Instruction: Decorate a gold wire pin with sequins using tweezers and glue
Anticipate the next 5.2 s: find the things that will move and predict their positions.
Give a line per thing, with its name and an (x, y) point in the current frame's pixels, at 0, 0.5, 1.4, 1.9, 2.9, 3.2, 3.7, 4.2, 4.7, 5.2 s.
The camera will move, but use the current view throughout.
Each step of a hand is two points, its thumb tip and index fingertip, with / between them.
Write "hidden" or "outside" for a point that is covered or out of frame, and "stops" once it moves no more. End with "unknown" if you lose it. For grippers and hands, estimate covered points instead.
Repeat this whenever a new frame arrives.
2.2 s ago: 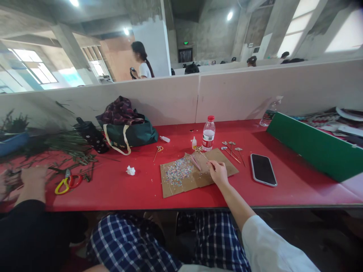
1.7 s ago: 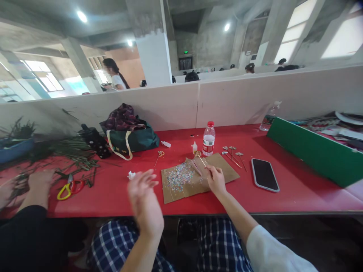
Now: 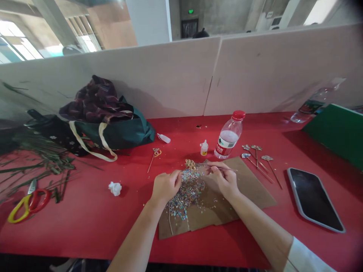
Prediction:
gold wire pin with dense ornate head: (188, 166) (193, 171) (194, 172) (176, 161) (170, 167) stops
pink tweezers: (218, 168) (217, 173) (219, 172) (216, 170) (209, 177) (210, 178) (209, 177) (209, 178) (210, 177) (209, 173)
left hand: (179, 174)/(180, 175) (184, 177)/(184, 177) (186, 177)/(185, 179) (170, 168)/(171, 166) (165, 170)/(165, 170) (164, 170)/(165, 169) (151, 167)/(149, 163) (147, 170)/(146, 172) (146, 171)/(143, 172) (149, 166)/(148, 165)
right hand: (213, 167)/(207, 165) (210, 173)/(204, 171) (212, 170)/(208, 173) (209, 171)/(208, 174) (203, 178)/(202, 180) (203, 178)/(203, 179) (203, 178)/(202, 179) (203, 178)/(202, 179) (203, 177)/(202, 178) (206, 174)/(203, 174)

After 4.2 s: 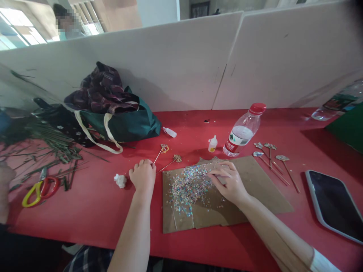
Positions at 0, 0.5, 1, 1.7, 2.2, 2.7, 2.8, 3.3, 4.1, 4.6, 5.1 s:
gold wire pin with openwork head: (161, 152) (159, 152) (162, 145) (207, 159) (209, 161) (215, 169) (215, 171) (198, 154) (202, 156) stops
pink tweezers: (219, 175) (220, 175) (219, 171) (235, 163) (239, 157) (232, 160) (229, 163) (240, 161) (236, 164) (240, 164) (236, 165)
left hand: (152, 163)/(150, 165) (150, 164)/(147, 164) (154, 159)/(153, 158) (180, 164)/(184, 163) (180, 165)/(185, 164) (191, 172)/(193, 172) (194, 174)/(196, 174) (189, 169)/(192, 170) (195, 171)/(197, 172) stops
right hand: (211, 175)/(210, 175) (212, 174)/(211, 175) (215, 171)/(211, 171) (235, 164)/(227, 161) (241, 153)/(234, 157) (231, 157)/(226, 154) (228, 159)/(223, 157) (240, 161)/(237, 157) (231, 165)/(226, 163) (236, 165)/(231, 161) (230, 166)/(225, 163)

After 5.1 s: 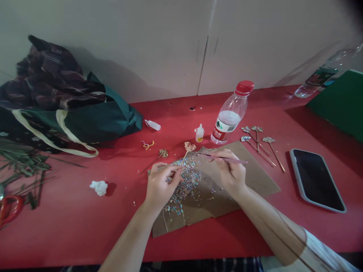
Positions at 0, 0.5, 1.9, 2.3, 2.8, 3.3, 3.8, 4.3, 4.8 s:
gold wire pin with openwork head: (187, 152) (187, 152) (188, 153) (189, 154) (173, 146) (179, 156) (181, 160) (179, 165) (181, 167)
pink tweezers: (223, 158) (222, 158) (223, 159) (223, 159) (217, 158) (205, 163) (205, 160) (205, 159) (208, 163)
left hand: (180, 170)/(182, 170) (181, 171)/(183, 171) (181, 172)/(183, 172) (183, 171)/(184, 172) (169, 162)/(172, 162) (163, 163)/(167, 160) (164, 163)/(169, 160) (164, 164)/(169, 161) (166, 165)/(172, 164)
right hand: (217, 159)/(212, 157) (217, 159)/(212, 155) (216, 160)/(211, 159) (217, 160)/(211, 157) (205, 160)/(207, 160) (200, 164)/(200, 167) (201, 162)/(199, 164) (201, 160)/(200, 164) (199, 165)/(198, 165)

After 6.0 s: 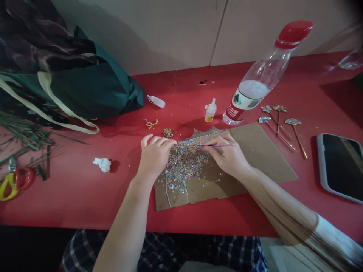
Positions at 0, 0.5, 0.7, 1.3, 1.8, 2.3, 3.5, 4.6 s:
gold wire pin with openwork head: (185, 147) (187, 146) (188, 146) (185, 132) (191, 137) (172, 121) outside hidden
pink tweezers: (217, 145) (225, 138) (226, 132) (227, 132) (231, 130) (209, 147) (216, 165) (216, 165)
left hand: (170, 145)/(177, 144) (170, 146)/(177, 144) (170, 145)/(178, 144) (169, 142)/(173, 138) (175, 146)/(179, 144) (162, 138)/(164, 136) outside/(207, 248) unknown
right hand: (205, 147)/(204, 147) (215, 138)/(213, 137) (224, 132)/(222, 133) (223, 131)/(221, 132) (222, 130)/(217, 128) (211, 145)/(204, 145) outside unknown

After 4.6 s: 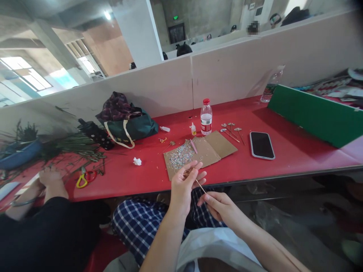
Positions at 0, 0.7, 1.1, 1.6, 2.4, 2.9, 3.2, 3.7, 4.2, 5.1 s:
gold wire pin with openwork head: (197, 182) (201, 181) (205, 182) (200, 179) (202, 174) (204, 171) (204, 171) (199, 171) (199, 174) (194, 176)
crumpled white tissue: (137, 161) (137, 161) (138, 163) (145, 164) (196, 163) (198, 160) (199, 160) (181, 152) (187, 158) (152, 164)
left hand: (198, 168)/(195, 162) (168, 162)/(172, 159) (142, 161)/(139, 158) (148, 166)/(146, 164) (196, 168)/(197, 163) (196, 165)/(197, 161) (198, 165)/(198, 160) (182, 157)/(182, 151) (186, 163)/(187, 158) (185, 169)/(188, 163)
right hand: (203, 194)/(197, 205) (207, 194)/(203, 205) (212, 195)/(207, 206) (208, 193)/(199, 192) (208, 186)/(201, 180) (211, 184)/(204, 178) (211, 185)/(204, 178) (208, 186)/(201, 180) (207, 187)/(202, 183) (203, 190)/(198, 186)

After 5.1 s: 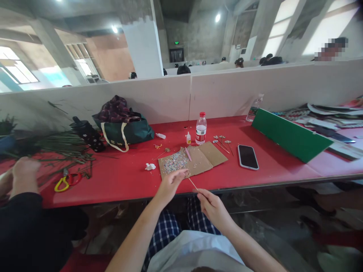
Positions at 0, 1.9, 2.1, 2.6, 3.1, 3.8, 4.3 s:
gold wire pin with openwork head: (190, 180) (195, 206) (188, 193) (188, 191) (188, 189) (184, 177) (170, 156)
left hand: (182, 172)/(185, 167) (192, 208)/(195, 204) (183, 190)/(185, 187) (186, 187)/(194, 189) (187, 184)/(196, 186) (188, 175)/(194, 175) (171, 156)/(175, 160)
right hand: (199, 193)/(193, 190) (200, 213)/(194, 215) (197, 207)/(192, 213) (194, 206)/(191, 212) (194, 204)/(191, 208) (186, 190)/(181, 185) (192, 163)/(190, 165)

